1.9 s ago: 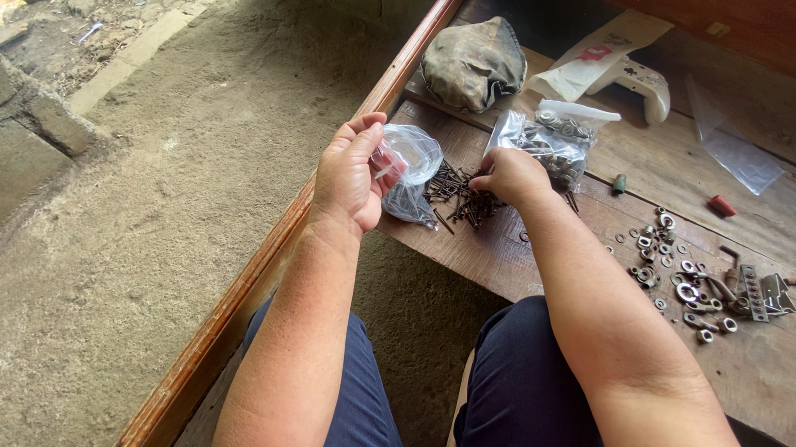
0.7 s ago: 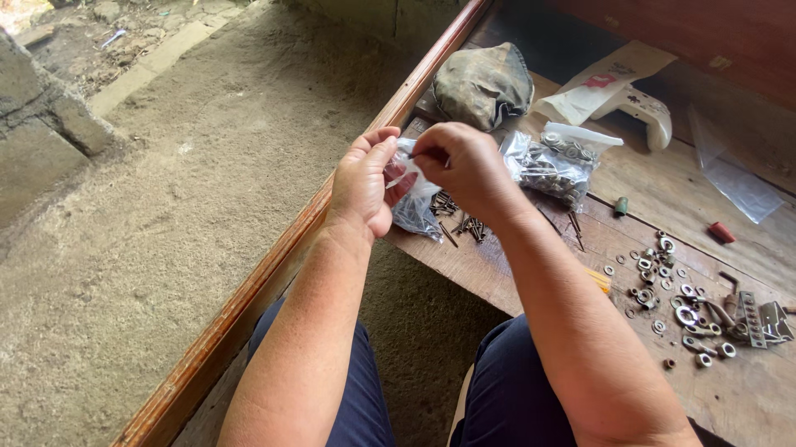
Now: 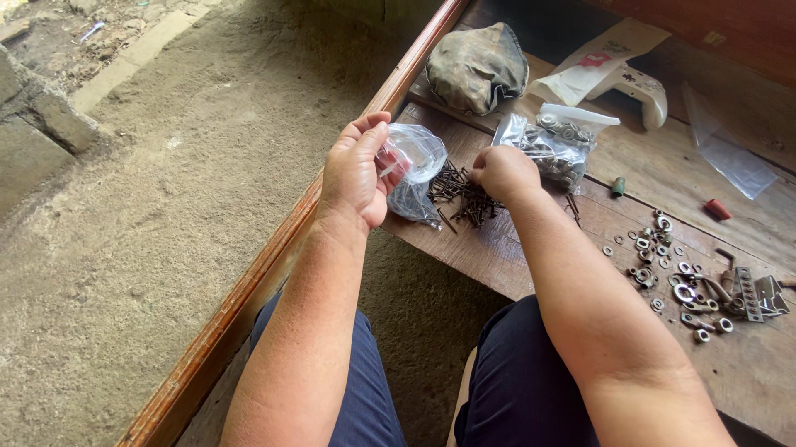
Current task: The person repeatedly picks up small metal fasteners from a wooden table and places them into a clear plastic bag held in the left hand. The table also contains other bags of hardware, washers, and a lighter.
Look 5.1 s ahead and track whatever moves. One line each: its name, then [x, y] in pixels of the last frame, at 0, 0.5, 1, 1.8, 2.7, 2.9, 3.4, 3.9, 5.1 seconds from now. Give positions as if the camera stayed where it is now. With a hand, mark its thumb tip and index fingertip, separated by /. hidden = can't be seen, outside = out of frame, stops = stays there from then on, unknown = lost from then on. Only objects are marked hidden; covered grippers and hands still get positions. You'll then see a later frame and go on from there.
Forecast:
clear plastic bag of nails: [414, 175] [413, 175] [413, 173] [411, 183] [391, 171] [394, 171] [389, 172] [398, 174] [397, 172]
small bunch of dark nails: hidden hidden hidden hidden hidden hidden hidden [440, 168] [444, 73]
left hand: [382, 124]/[385, 115] [382, 124]/[385, 115] [379, 124]/[384, 115] [378, 125]/[381, 116] [359, 108]/[354, 96] [360, 111]/[357, 99] [359, 114]/[357, 102] [370, 117]/[369, 108] [364, 120]/[364, 104]
right hand: [471, 176]/[477, 170] [462, 168]/[462, 156] [449, 187]/[447, 182] [410, 144]/[409, 132] [445, 186]/[447, 179] [443, 200]/[440, 191] [444, 184]/[446, 181] [438, 181]/[437, 165] [440, 89]/[439, 61]

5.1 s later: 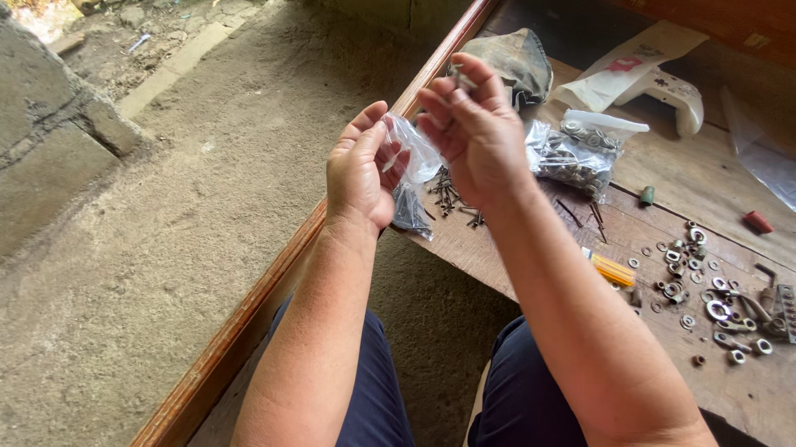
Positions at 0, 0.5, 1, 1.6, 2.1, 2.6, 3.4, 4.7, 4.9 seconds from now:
small bunch of dark nails: hidden hidden hidden hidden hidden hidden hidden [471, 107] [421, 129]
left hand: [380, 125]/[381, 110] [369, 122]/[368, 106] [361, 122]/[359, 105] [365, 122]/[365, 107] [368, 122]/[367, 108] [365, 126]/[365, 109] [378, 121]/[377, 107] [393, 120]/[383, 97] [391, 117]/[374, 99]
right hand: [454, 94]/[454, 67] [441, 95]/[431, 80] [456, 191]/[430, 196] [446, 200]/[437, 193] [480, 154]/[483, 147] [437, 212]/[435, 208] [585, 214]/[590, 208] [483, 101]/[465, 92] [433, 88]/[422, 87]

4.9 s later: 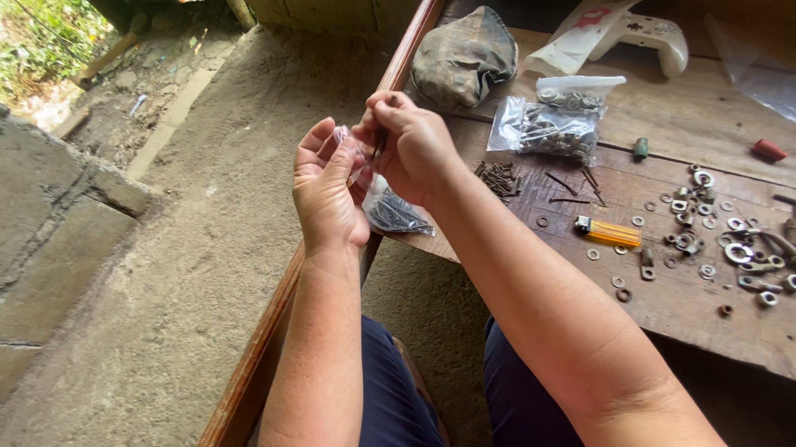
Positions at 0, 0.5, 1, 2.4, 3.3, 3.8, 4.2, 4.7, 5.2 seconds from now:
clear plastic bag of nails: [387, 196] [394, 193] [406, 202] [387, 183] [388, 183] [387, 195] [385, 183] stops
left hand: [346, 135]/[327, 120] [354, 146]/[343, 132] [392, 151]/[385, 135] [344, 142]/[337, 130] stops
right hand: [381, 97]/[370, 98] [365, 135]/[357, 141] [399, 153]/[397, 162] [459, 148]/[462, 145] [452, 111]/[448, 112] [365, 147]/[354, 130] [387, 132]/[385, 125] [440, 164]/[457, 157] [462, 140]/[463, 140]

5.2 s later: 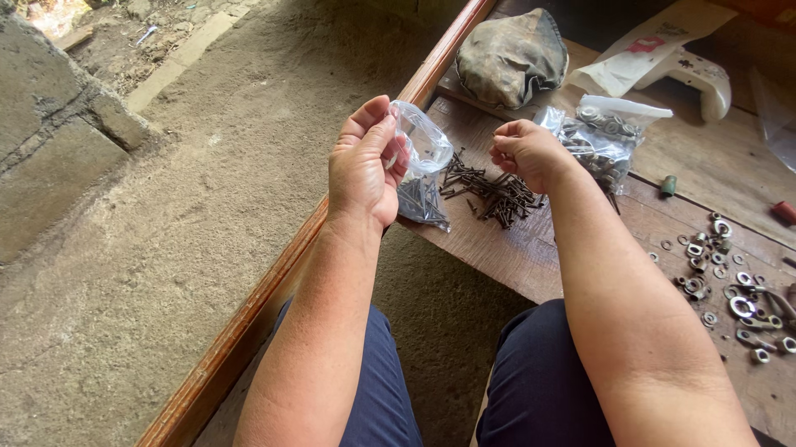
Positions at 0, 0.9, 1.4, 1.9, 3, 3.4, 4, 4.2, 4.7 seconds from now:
small bunch of dark nails: [504, 154] [488, 148] [447, 116] hidden hidden hidden hidden hidden hidden
right hand: [494, 141]/[494, 141] [491, 153]/[492, 160] [450, 90]/[448, 91] [425, 129]/[404, 116] [482, 176]/[506, 171] [484, 159]/[489, 153] [474, 155]/[481, 153] [463, 158]/[477, 138] [453, 171]/[457, 157]

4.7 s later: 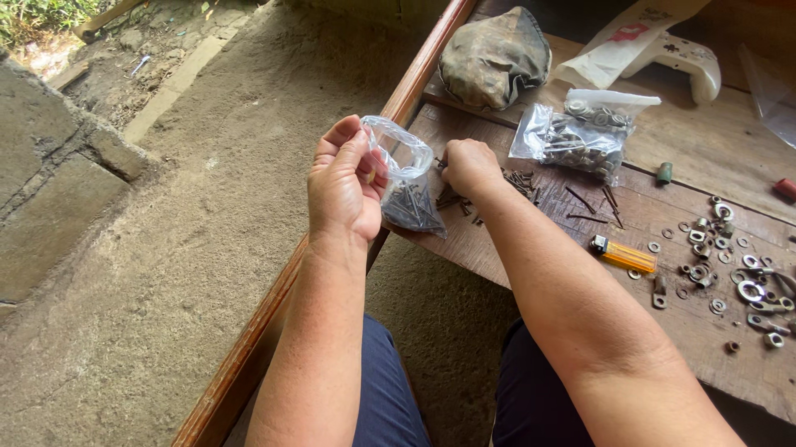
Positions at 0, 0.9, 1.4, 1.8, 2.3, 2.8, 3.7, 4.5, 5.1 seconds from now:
clear plastic bag of nails: [407, 176] [403, 189] [398, 180] [400, 179] [400, 177] [398, 177] [396, 178] [405, 181] [399, 192]
small bunch of dark nails: [442, 163] [387, 126] hidden hidden hidden hidden hidden hidden hidden
small bunch of dark nails: hidden hidden hidden hidden hidden hidden [439, 188] [412, 108] [384, 139]
right hand: [445, 176]/[448, 161] [379, 139]/[386, 125] [469, 138]/[468, 133] [462, 182]/[464, 173] [430, 177]/[419, 174] [455, 148]/[451, 148] [450, 193]/[445, 184] [411, 113]/[422, 99] [387, 146]/[388, 135]

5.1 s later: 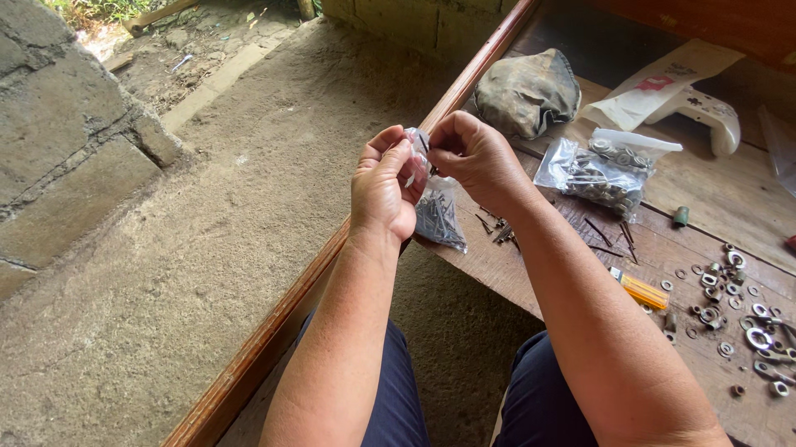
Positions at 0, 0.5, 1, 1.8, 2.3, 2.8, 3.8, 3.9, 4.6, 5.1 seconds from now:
clear plastic bag of nails: [434, 199] [435, 190] [448, 181] [463, 182] [468, 182] [458, 182] [454, 193] [455, 192] [450, 181] [446, 181]
small bunch of dark nails: hidden hidden hidden hidden hidden [498, 196] [462, 140] [462, 149] hidden hidden
left hand: [405, 141]/[396, 132] [406, 142]/[398, 132] [409, 137]/[399, 128] [440, 140]/[433, 130] [440, 141]/[433, 131] [428, 145]/[421, 134] [424, 145]/[418, 137] [425, 145]/[419, 138] [416, 143]/[409, 135] [415, 143]/[406, 134]
right hand: [429, 155]/[431, 146] [451, 178]/[452, 173] [548, 174]/[553, 168] [522, 188]/[519, 183] [512, 204]/[502, 192] [504, 207]/[507, 197] [464, 116]/[461, 106] [458, 121]/[457, 111] [493, 215]/[495, 208] [514, 176]/[514, 174]

